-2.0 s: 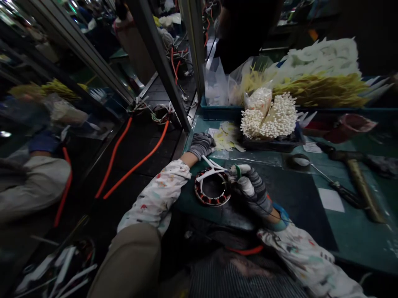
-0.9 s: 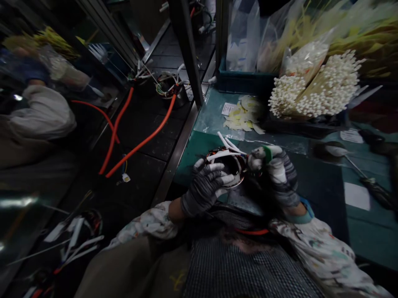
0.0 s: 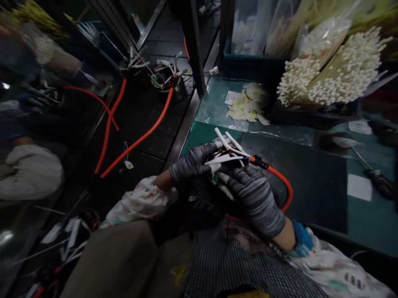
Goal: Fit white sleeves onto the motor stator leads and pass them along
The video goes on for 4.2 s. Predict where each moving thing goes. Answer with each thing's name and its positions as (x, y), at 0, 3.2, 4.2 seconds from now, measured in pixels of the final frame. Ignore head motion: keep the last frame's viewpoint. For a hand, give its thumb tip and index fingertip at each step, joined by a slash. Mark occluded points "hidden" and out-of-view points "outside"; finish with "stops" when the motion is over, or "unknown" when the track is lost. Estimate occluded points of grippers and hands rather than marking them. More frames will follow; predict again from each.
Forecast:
motor stator with white sleeved leads and orange cable: (225, 166) (248, 166) (235, 152)
left hand: (220, 165)/(233, 143) (246, 177)/(243, 142) (223, 170)/(236, 166)
right hand: (221, 180)/(216, 174) (248, 172)/(236, 161) (315, 105)/(326, 102)

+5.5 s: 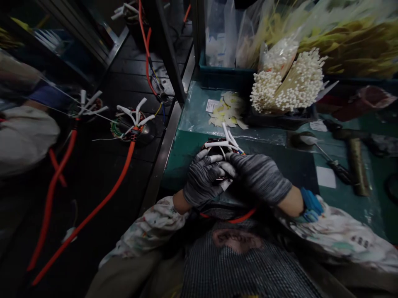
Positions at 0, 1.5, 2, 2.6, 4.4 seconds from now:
left hand: (231, 178)/(225, 176) (232, 179)/(224, 177) (209, 173)/(215, 172) (219, 174)/(213, 171) (222, 177)/(218, 170)
right hand: (227, 165)/(224, 164) (218, 153)/(215, 154) (225, 153)/(218, 138) (255, 157)/(249, 154) unknown

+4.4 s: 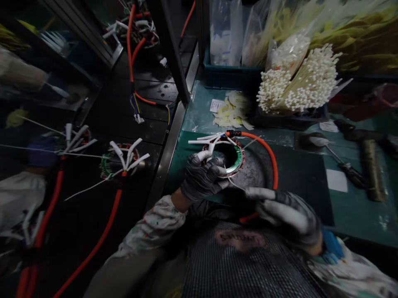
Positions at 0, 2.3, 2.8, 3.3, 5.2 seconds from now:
motor stator with white sleeved leads and orange cable: (223, 157) (221, 157) (221, 156) (223, 157) (257, 159)
small white glue bottle: hidden hidden hidden (253, 185) (280, 175)
thin white tie: hidden (233, 157) (225, 180) (226, 181) (273, 198)
left hand: (226, 178)/(222, 172) (226, 179)/(224, 176) (214, 153)/(220, 139) (214, 152)/(216, 138) (271, 150)/(260, 145)

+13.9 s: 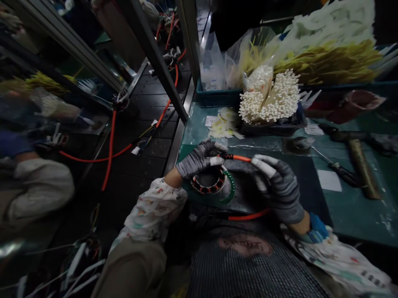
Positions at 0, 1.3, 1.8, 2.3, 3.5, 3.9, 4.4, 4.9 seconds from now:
left hand: (224, 160)/(227, 153) (220, 198)/(226, 194) (207, 133)/(207, 129) (208, 130)/(206, 128) (185, 133)/(186, 117) (218, 192)/(221, 183) (213, 198)/(223, 192) (195, 171)/(190, 158)
right hand: (255, 173)/(250, 161) (240, 157)/(235, 159) unknown

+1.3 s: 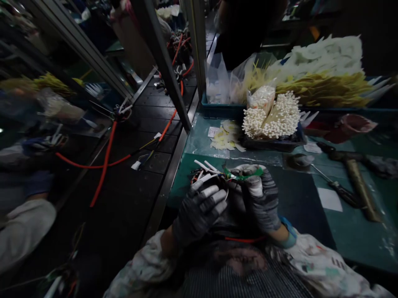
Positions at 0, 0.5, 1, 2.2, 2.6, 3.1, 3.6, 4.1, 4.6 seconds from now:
motor stator with white sleeved leads and orange cable: (208, 185) (209, 186) (209, 187) (209, 187) (209, 188) (207, 186) (206, 186) (212, 198) (218, 205)
left hand: (222, 212)/(228, 208) (209, 143)/(209, 139) (209, 140)/(208, 138) (189, 143)/(191, 127) (219, 205)/(222, 195) (213, 211)/(224, 205) (197, 182)/(191, 167) (205, 211)/(208, 181) (219, 234)/(215, 190)

